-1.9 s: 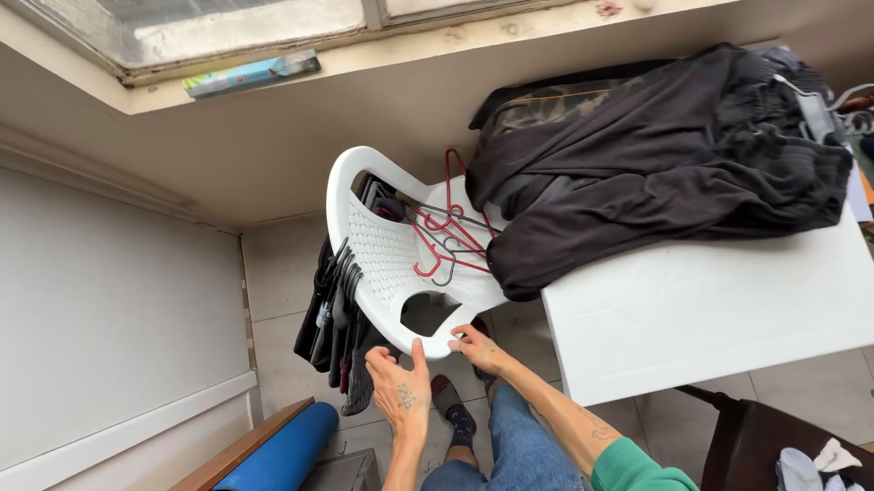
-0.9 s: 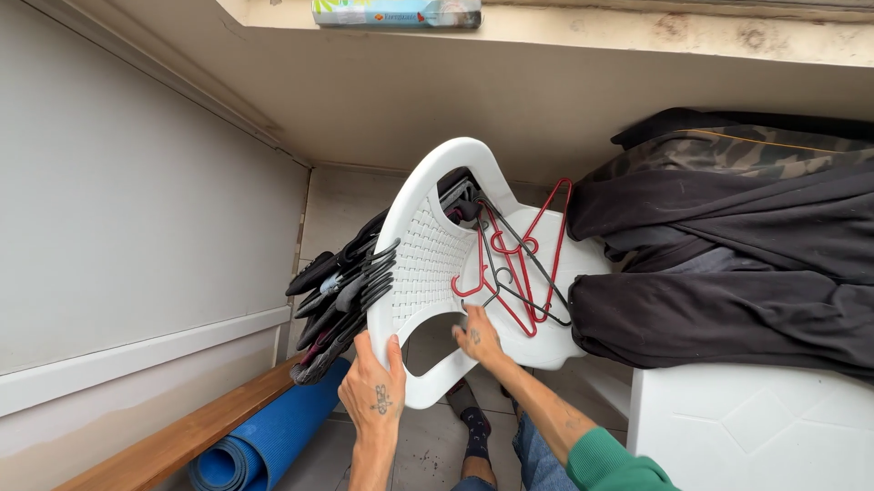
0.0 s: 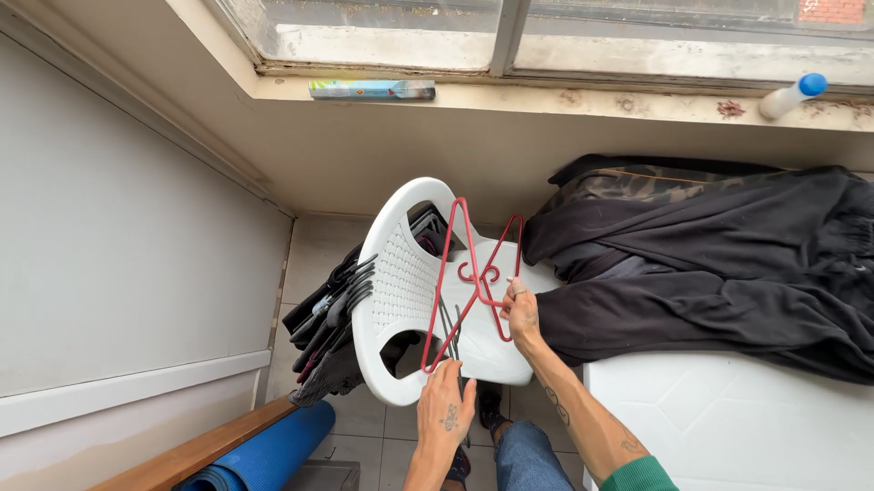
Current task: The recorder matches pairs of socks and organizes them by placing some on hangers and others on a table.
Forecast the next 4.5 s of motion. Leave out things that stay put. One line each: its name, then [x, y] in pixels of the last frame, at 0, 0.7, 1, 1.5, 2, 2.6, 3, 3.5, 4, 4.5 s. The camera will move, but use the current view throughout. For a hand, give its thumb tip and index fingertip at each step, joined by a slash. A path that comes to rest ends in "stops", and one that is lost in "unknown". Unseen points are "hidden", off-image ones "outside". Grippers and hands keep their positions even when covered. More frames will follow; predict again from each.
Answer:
red plastic hanger: [457, 284] [515, 252] [512, 287] [576, 378] [662, 446] [674, 422] [661, 426] stops
thin black hanger: [451, 341] [484, 348] [475, 346] stops
left hand: [472, 380]/[456, 364] [480, 396]/[466, 381] [490, 406]/[465, 369] [539, 451]/[531, 424] [631, 452]/[626, 448] [699, 478]/[703, 451] outside outside outside outside
right hand: [518, 281]/[513, 302] [563, 277]/[550, 294] [576, 321]/[559, 341] [674, 448]/[645, 467] outside outside outside outside outside outside

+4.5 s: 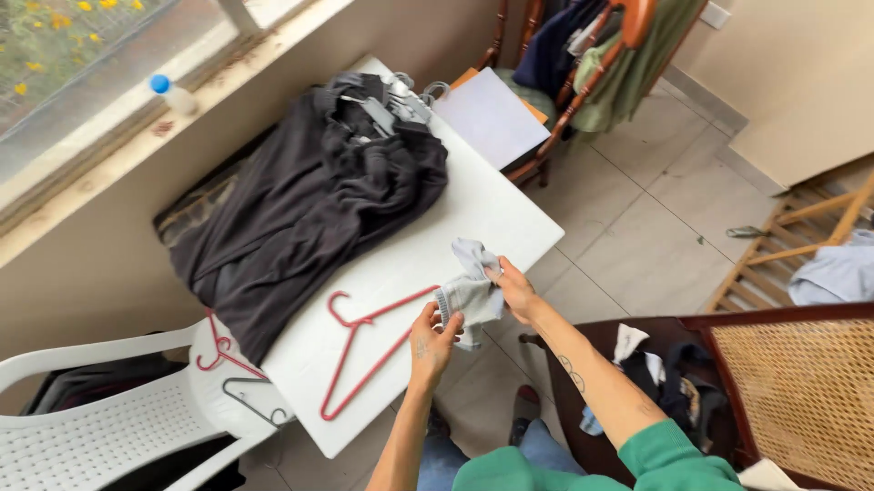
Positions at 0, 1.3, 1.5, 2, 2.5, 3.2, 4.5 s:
light gray sock: [468, 300] [386, 318] [369, 325] [342, 290] [347, 318] [360, 319] [372, 329]
light gray sock: [474, 258] [420, 279] stops
left hand: [460, 316]/[452, 308] [386, 331]/[393, 332] [362, 319]/[365, 322] [371, 320]/[366, 304] [350, 313]/[350, 300] [366, 310]/[365, 320] [391, 315]/[402, 316]
right hand: [490, 273]/[480, 265] [417, 307]/[412, 314] [404, 295]/[385, 298] [388, 298]/[381, 280] [374, 328]/[372, 323] [390, 322]/[399, 327] [371, 305]/[350, 304]

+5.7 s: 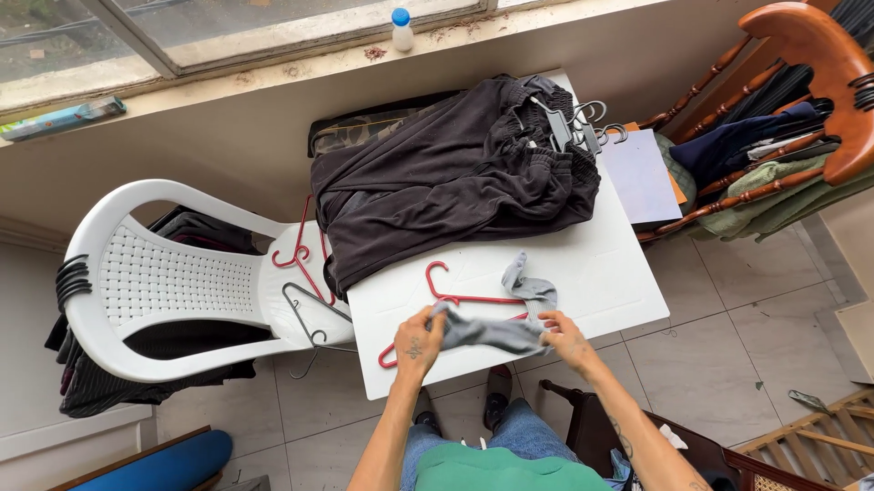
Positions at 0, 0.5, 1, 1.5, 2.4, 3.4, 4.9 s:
red plastic hanger: [444, 308] [444, 308] [444, 308] [448, 316] [496, 293] [426, 264] [419, 270]
light gray sock: [489, 333] [444, 367] [460, 363] [453, 358] [440, 307] [418, 315] [418, 315]
light gray sock: [533, 289] [533, 289] [533, 289] [533, 289] [533, 289] [544, 277] [522, 315]
left hand: [435, 306]/[439, 316] [452, 360]/[444, 364] [438, 372]/[449, 364] [413, 354]/[414, 342] [443, 328]/[436, 332] [389, 297]/[383, 302] [505, 310]/[508, 300]
right hand: [543, 332]/[540, 314] [453, 359]/[446, 347] [479, 365]/[482, 346] [459, 355]/[463, 338] [445, 291]/[449, 270] [557, 331]/[562, 304] [524, 331]/[537, 326]

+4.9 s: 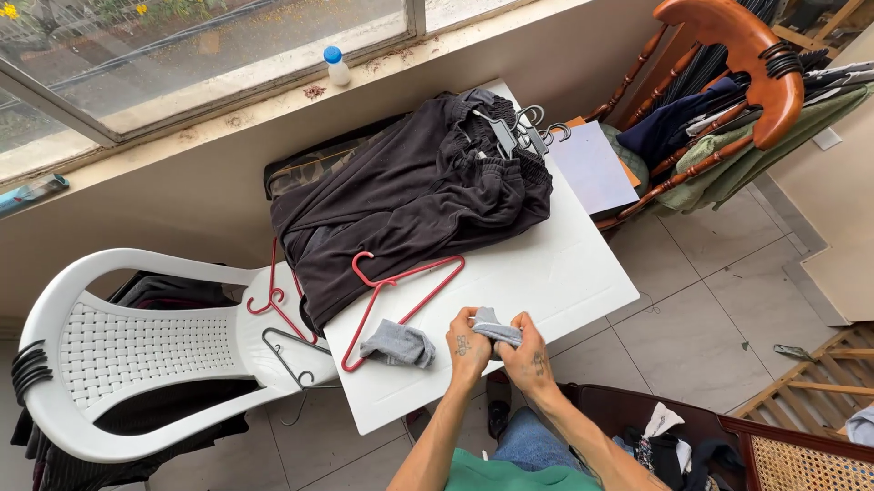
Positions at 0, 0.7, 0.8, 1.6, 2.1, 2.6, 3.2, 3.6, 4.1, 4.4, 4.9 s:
light gray sock: [496, 329] [491, 307] [488, 310] [504, 316] [489, 326] [499, 307] [505, 324] [480, 324] [486, 311] [491, 310] [476, 322]
left hand: [481, 326]/[483, 314] [480, 323]/[478, 305] [493, 334]/[492, 319] [500, 336]/[497, 333] [473, 311]/[465, 309] [502, 317]/[491, 314] [498, 328]/[507, 320] [476, 312]/[485, 323] [422, 332]/[421, 320] [434, 339]/[434, 334] [420, 316]/[421, 323]
right hand: [504, 342]/[514, 336] [510, 336]/[517, 318] [515, 322]/[517, 304] [515, 325]/[522, 308] [498, 343]/[498, 336] [509, 306]/[513, 293] [520, 304]/[516, 297] [494, 292]/[482, 289] [541, 278]/[533, 285] [566, 265]/[564, 274] [541, 299]/[540, 303]

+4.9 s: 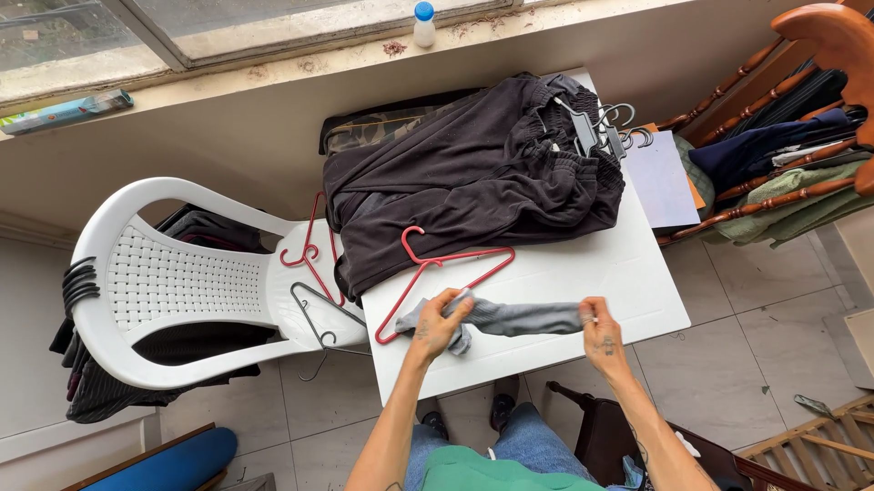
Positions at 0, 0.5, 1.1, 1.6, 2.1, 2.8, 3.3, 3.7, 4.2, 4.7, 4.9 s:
red plastic hanger: [434, 276] [441, 274] [502, 263] [495, 225] [539, 304] [425, 247] [405, 239] stops
light gray sock: [522, 318] [482, 320] [483, 299] [492, 248] [510, 341] [442, 287] stops
white patterned sock: [679, 457] [679, 457] [679, 457] [679, 457] [679, 457] [679, 457] [679, 457] [679, 457] [679, 457] [673, 472] [673, 474]
left hand: [467, 301]/[465, 308] [425, 292]/[404, 279] [443, 295]/[439, 297] [427, 285]/[419, 286] [466, 340]/[457, 343] [386, 261]/[382, 262] [571, 396]/[568, 385] outside/[599, 490] outside outside outside
right hand: [591, 307]/[588, 311] [492, 318]/[492, 322] [490, 289]/[485, 274] [519, 278]/[540, 257] [503, 333]/[515, 331] [579, 419]/[576, 419] outside [593, 487]/[595, 482] outside outside outside

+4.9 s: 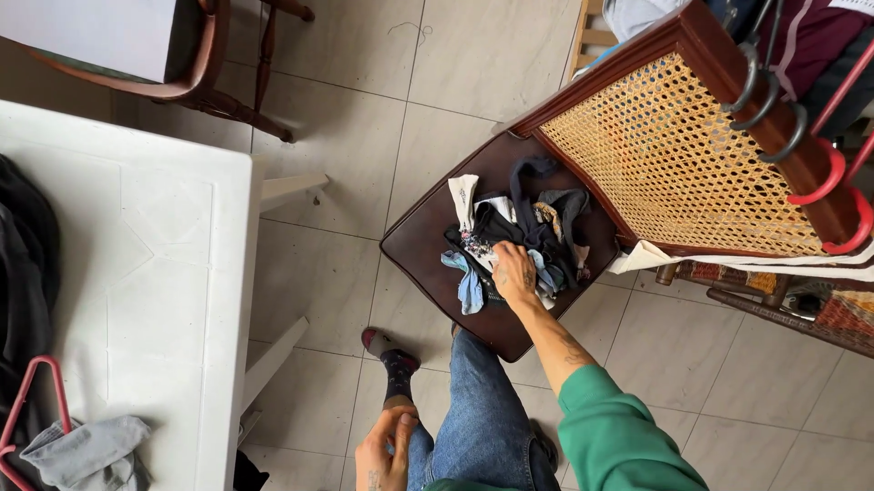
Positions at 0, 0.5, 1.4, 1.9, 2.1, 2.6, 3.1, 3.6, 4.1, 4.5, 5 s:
white patterned sock: [475, 239] [417, 377] [352, 444] [296, 445] [296, 430] [255, 457] [295, 411] [302, 417] [265, 461] [305, 445] outside
left hand: [406, 415]/[411, 412] [391, 329]/[421, 322] [341, 413]/[344, 387] [302, 384]/[293, 378] [298, 395]/[297, 377] [302, 405]/[280, 388] [318, 398]/[319, 386] [302, 399]/[279, 379] [297, 395]/[295, 405] [322, 407]/[312, 419] [305, 416]/[293, 434]
right hand: [499, 268]/[497, 251] [468, 383]/[467, 380] [385, 392]/[361, 373] [339, 415]/[324, 414] [336, 408]/[333, 404] [341, 423]/[345, 429] [369, 379]/[338, 349] [353, 372]/[347, 358] [311, 434]/[320, 439] [353, 403]/[371, 403] [291, 482]/[272, 485]

